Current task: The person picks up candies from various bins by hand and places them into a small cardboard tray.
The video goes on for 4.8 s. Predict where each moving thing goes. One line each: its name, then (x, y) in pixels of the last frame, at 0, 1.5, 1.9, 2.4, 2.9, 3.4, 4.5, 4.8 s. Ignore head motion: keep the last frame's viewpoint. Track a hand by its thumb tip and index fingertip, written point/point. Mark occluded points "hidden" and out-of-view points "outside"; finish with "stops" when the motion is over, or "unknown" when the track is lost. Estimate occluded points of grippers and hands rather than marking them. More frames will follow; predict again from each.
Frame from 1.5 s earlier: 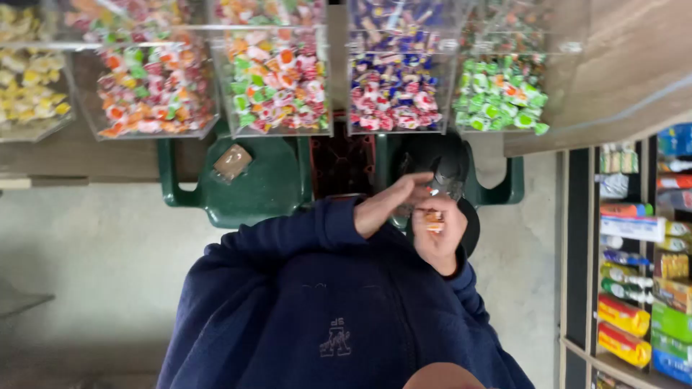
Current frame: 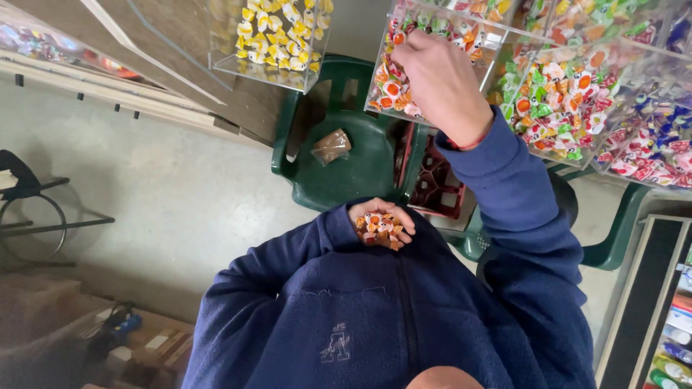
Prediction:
right hand: (413, 65)/(399, 56) (299, 125)/(295, 112) (428, 92)/(414, 81) (403, 79)/(398, 71) (444, 101)/(417, 79) (444, 89)/(451, 67) (459, 66)/(460, 30) (441, 68)/(446, 63)

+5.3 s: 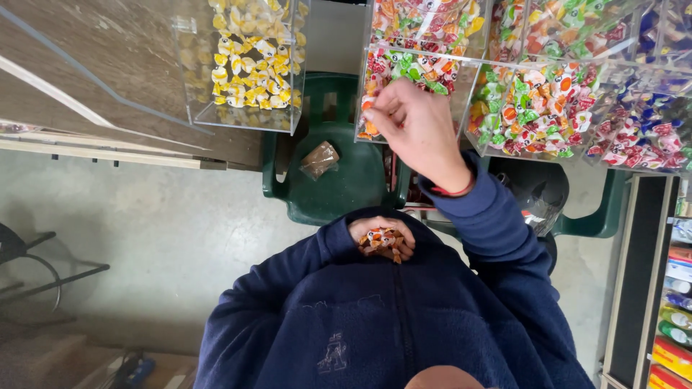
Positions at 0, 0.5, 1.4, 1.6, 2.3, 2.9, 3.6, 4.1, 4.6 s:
handful of orange-and-white wrapped candies: (381, 240) (383, 240) (409, 242) (424, 248) (421, 247) (401, 250) stops
red-and-white wrapped candy: hidden hidden (647, 155) (660, 134) hidden hidden hidden hidden hidden
left hand: (393, 222)/(410, 241) (395, 223)/(412, 241) (422, 223)/(433, 244) (435, 229)/(447, 250) (430, 228)/(449, 245) (413, 244)/(429, 255) (405, 228)/(425, 250) (408, 232)/(424, 252) (411, 230)/(426, 250)
right hand: (369, 111)/(386, 101) (405, 101)/(393, 87) (644, 165)/(653, 171) (651, 152)/(662, 152) (454, 144)/(443, 129) (426, 76)/(426, 54) (442, 91)/(449, 94) (393, 122)/(400, 103) (409, 95)/(415, 94)

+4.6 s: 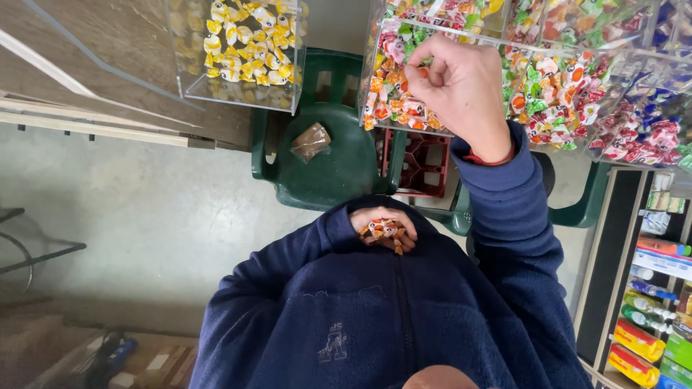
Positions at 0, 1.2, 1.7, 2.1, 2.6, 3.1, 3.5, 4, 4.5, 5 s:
handful of orange-and-white wrapped candies: (383, 231) (387, 229) (400, 232) (393, 241) (391, 243) (391, 246) (396, 241) (420, 244) (418, 242) (398, 241)
red-and-white wrapped candy: (409, 73) (632, 130) hidden hidden hidden hidden hidden hidden hidden hidden
red-and-white wrapped candy: hidden hidden hidden hidden hidden (426, 92) (559, 175) (638, 181) hidden hidden
left hand: (398, 214)/(412, 235) (402, 212)/(410, 231) (413, 215)/(427, 237) (402, 221)/(421, 241) (401, 224)/(420, 245) (405, 232)/(421, 250) (409, 224)/(424, 246) (435, 225)/(445, 248) (430, 224)/(445, 244) (412, 229)/(428, 243)
right hand: (411, 69)/(418, 68) (618, 135)/(639, 133) (548, 141)/(562, 141) (413, 118)/(402, 113) (418, 84)/(418, 80) (429, 98)/(436, 91) (554, 177)/(574, 170) (633, 179)/(651, 178) (625, 177)/(665, 166) (424, 157)/(429, 133)

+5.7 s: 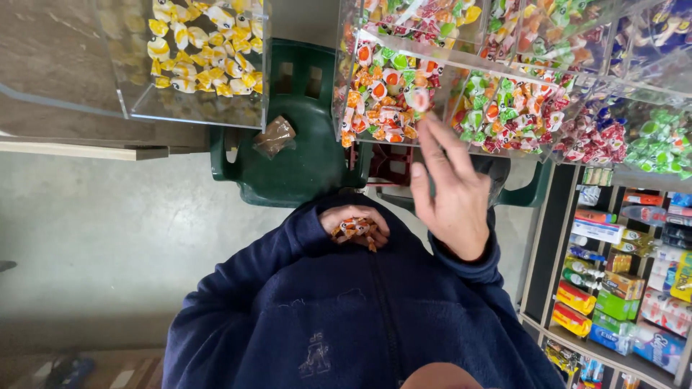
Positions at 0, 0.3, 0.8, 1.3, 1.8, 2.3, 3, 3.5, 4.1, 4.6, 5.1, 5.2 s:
handful of orange-and-white wrapped candies: (356, 229) (355, 227) (356, 228) (356, 229) (355, 229) (350, 230) (351, 230) (338, 230) stops
orange-and-white wrapped candy: (417, 100) (393, 114) hidden hidden hidden hidden hidden hidden hidden hidden hidden hidden
yellow-and-white wrapped candy: hidden hidden hidden hidden hidden hidden hidden hidden (442, 38) (425, 68) (435, 57) (410, 82)
left hand: (366, 211)/(384, 231) (364, 208)/(383, 228) (365, 210)/(384, 230) (366, 209)/(385, 230) (365, 212)/(384, 231) (360, 213)/(380, 231) (356, 206)/(380, 220) (344, 207)/(367, 221) (355, 212)/(375, 230) stops
right hand: (418, 163)/(422, 124) (398, 158)/(394, 126) (420, 98)/(411, 52) (412, 97)/(412, 93) (442, 123)/(434, 91) (413, 87)/(409, 69) (254, 167)/(199, 144) (286, 173)/(251, 135) (431, 86)/(435, 63) (443, 126)/(423, 93) (448, 114)/(437, 82) (432, 153)/(413, 111)

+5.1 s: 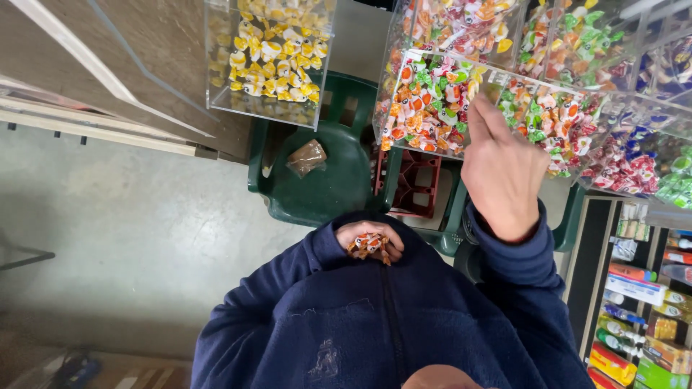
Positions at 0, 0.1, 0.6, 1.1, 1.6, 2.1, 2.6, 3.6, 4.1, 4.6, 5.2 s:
handful of orange-and-white wrapped candies: (369, 244) (368, 245) (371, 250) (371, 242) (382, 245) (387, 246) (389, 245) (390, 246) (391, 247) (384, 276) hidden
yellow-and-white wrapped candy: (475, 84) (455, 101) hidden hidden hidden hidden hidden hidden hidden hidden hidden
left hand: (379, 226)/(398, 246) (379, 227)/(399, 245) (379, 230)/(399, 247) (385, 223)/(399, 241) (394, 227)/(412, 246) (398, 228)/(416, 247) (399, 228)/(418, 247) (401, 229)/(419, 247) (407, 244)/(415, 253) (388, 262)/(394, 278) (382, 275)/(395, 282)
right hand: (483, 133)/(475, 105) (470, 163)/(457, 125) (298, 110)/(260, 68) (397, 198)/(383, 165) (430, 87)/(435, 67) (473, 104)/(468, 95) (462, 103)/(467, 103) (415, 145)/(391, 124) (410, 149)/(398, 127) (364, 178)/(363, 176) (347, 149)/(347, 147)

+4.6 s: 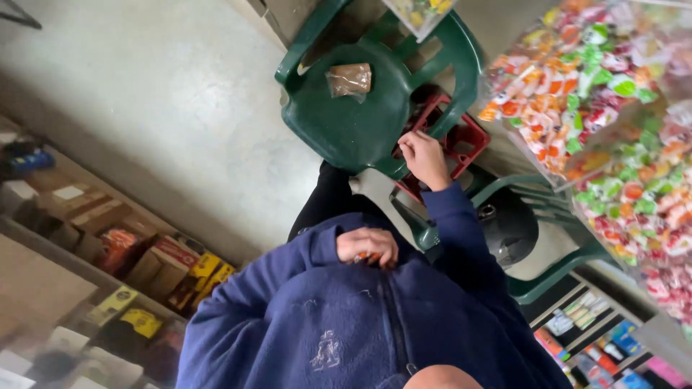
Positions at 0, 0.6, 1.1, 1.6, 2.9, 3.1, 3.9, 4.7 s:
handful of orange-and-white wrapped candies: (371, 257) hidden hidden hidden (429, 217) (413, 192) (430, 196) (441, 198)
small cardboard tray: (349, 80) (349, 80) (356, 57) (369, 49) (464, 242) (490, 261) (525, 262) (542, 258)
clear plastic wrapper: (347, 84) (347, 84) (361, 69) (365, 85) stops
left hand: (383, 248)/(378, 263) (360, 243)/(368, 256) (355, 245)/(364, 260) (348, 243)/(355, 258) (424, 237)/(453, 204) (441, 220)/(475, 173) (399, 185)/(438, 145) (427, 175)/(454, 158)
right hand: (401, 143)/(402, 141) (385, 88)/(385, 86) (385, 83)/(389, 86) (399, 89)/(408, 86) (422, 221)/(436, 196) (438, 225)/(447, 198) (554, 203)/(572, 196) (568, 258)/(587, 252)

